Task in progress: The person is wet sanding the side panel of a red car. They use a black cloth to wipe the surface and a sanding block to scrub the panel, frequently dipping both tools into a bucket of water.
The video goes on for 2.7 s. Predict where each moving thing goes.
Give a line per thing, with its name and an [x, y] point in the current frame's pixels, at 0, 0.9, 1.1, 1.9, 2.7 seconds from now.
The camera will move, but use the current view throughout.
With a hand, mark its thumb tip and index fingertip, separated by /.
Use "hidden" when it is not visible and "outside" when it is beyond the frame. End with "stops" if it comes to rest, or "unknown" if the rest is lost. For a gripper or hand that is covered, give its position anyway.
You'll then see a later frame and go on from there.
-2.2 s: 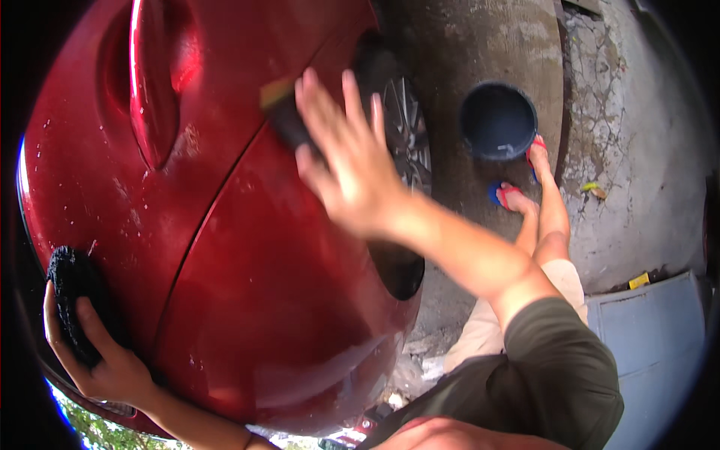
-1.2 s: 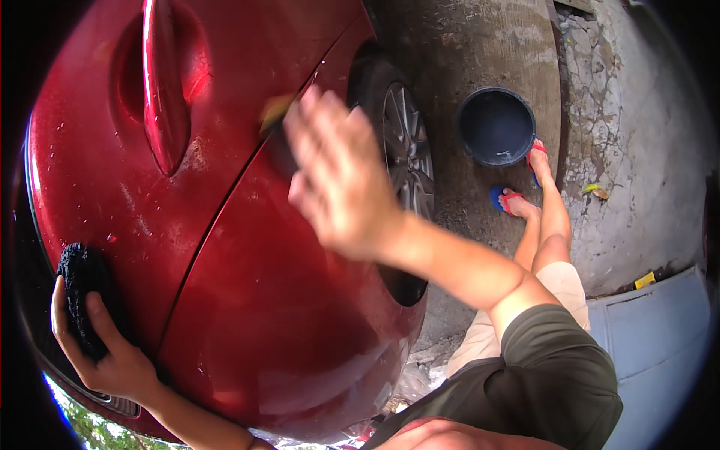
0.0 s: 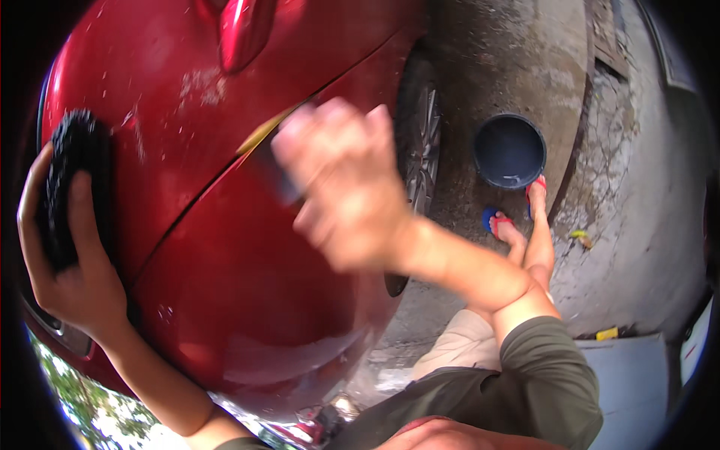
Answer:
black and yellow sanding block: [273, 152] [335, 170] [273, 242] [390, 37] [431, 102]
black cloth: [74, 186] [84, 209] [119, 207] [317, 206] [539, 269]
left hand: [69, 181]/[54, 155] [117, 159]/[91, 127] unknown
right hand: [314, 204]/[301, 140] [357, 179]/[293, 167] [319, 204]/[252, 215] [405, 20]/[377, 10] [511, 17]/[356, 9]

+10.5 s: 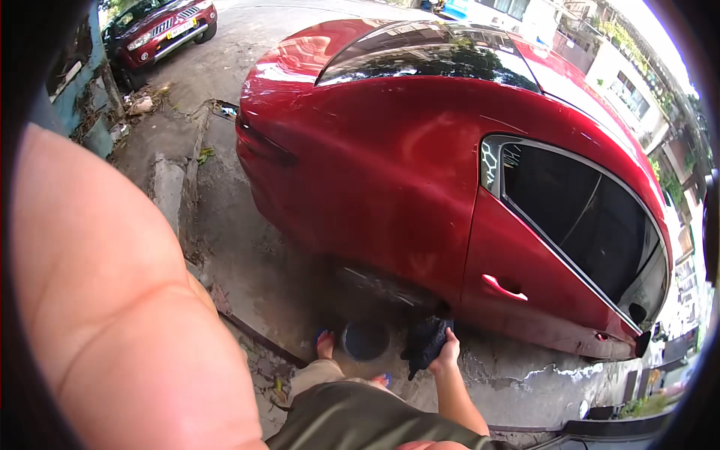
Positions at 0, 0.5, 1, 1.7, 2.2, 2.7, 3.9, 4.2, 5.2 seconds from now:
black and yellow sanding block: hidden [389, 263] [422, 186] [347, 150] [347, 174] [357, 185] [356, 170] [383, 222] [348, 203]
black cloth: [425, 343] [375, 289] [279, 329] [315, 408] [312, 398] [338, 371] [350, 232] [320, 385] [353, 433]
left hand: [329, 444]/outside [385, 312]/[368, 266] [282, 334]/[278, 334] [317, 406]/[315, 406] [319, 402]/[306, 398] [333, 375]/[332, 365] [358, 224]/[343, 228] [321, 357]/[323, 362] [345, 422]/[349, 428]
right hand: [446, 328]/[430, 323] [405, 274]/[379, 271] [431, 200]/[413, 171] [362, 178]/[340, 161] [366, 201]/[344, 186] [376, 213]/[355, 198] [377, 195]/[353, 181] [399, 232]/[376, 221] [358, 209]/[337, 195]

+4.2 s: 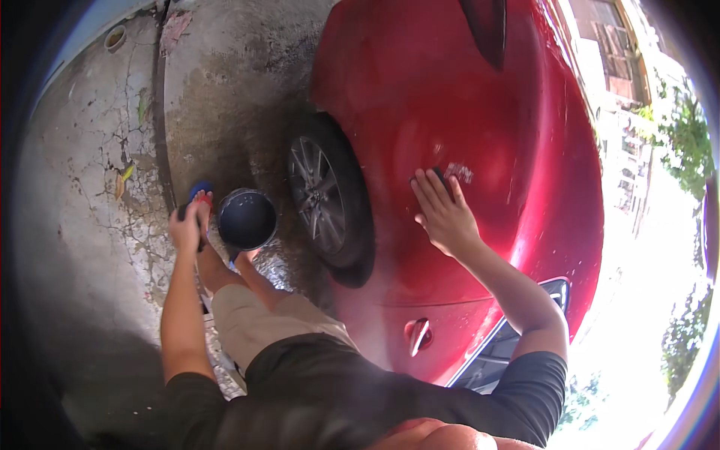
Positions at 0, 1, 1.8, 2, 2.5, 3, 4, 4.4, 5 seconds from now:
black and yellow sanding block: [434, 187] [437, 135] [480, 108] [479, 103] [430, 177] [417, 150] [412, 163] [412, 134] [425, 226]
black cloth: [189, 222] [172, 291] [167, 311] [164, 315] [161, 311] [166, 318] [167, 329] [173, 307] [163, 319]
left hand: [218, 197]/[213, 201] [173, 275]/[171, 281] [168, 296]/[167, 302] [168, 301]/[168, 308] [163, 295]/[162, 301] [166, 304]/[165, 311] [166, 310]/[168, 318] [170, 302]/[170, 307] [161, 306]/[164, 313]
right hand: [432, 210]/[432, 178] [436, 150]/[442, 118] [418, 173]/[421, 149] [452, 136]/[462, 111] [422, 203]/[419, 171] [408, 174]/[404, 148] [412, 195]/[406, 166] [406, 173]/[402, 144] [427, 245]/[421, 214]

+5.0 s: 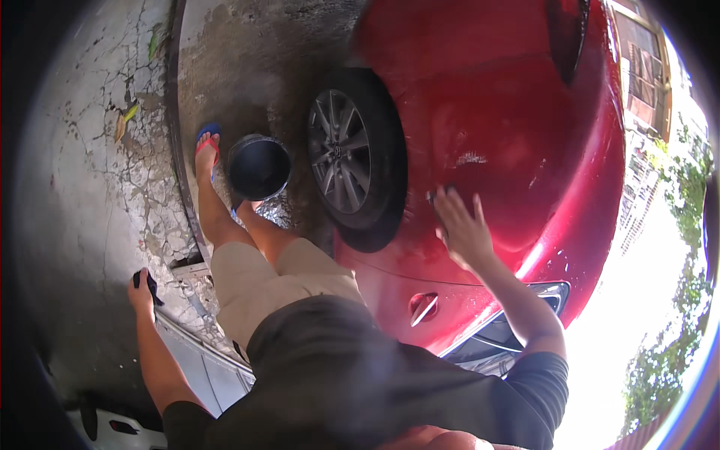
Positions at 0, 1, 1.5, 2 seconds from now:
black and yellow sanding block: [443, 199] [430, 128] [326, 175] hidden
black cloth: [146, 285] [148, 168] [257, 187] [383, 214]
left hand: [144, 270]/[147, 277] [158, 171]/[162, 139] [317, 113]/[315, 106] [377, 235]/[391, 220]
right hand: [442, 218]/[441, 186] [421, 152]/[430, 123] [349, 184]/[333, 164] [393, 204]/[392, 186]

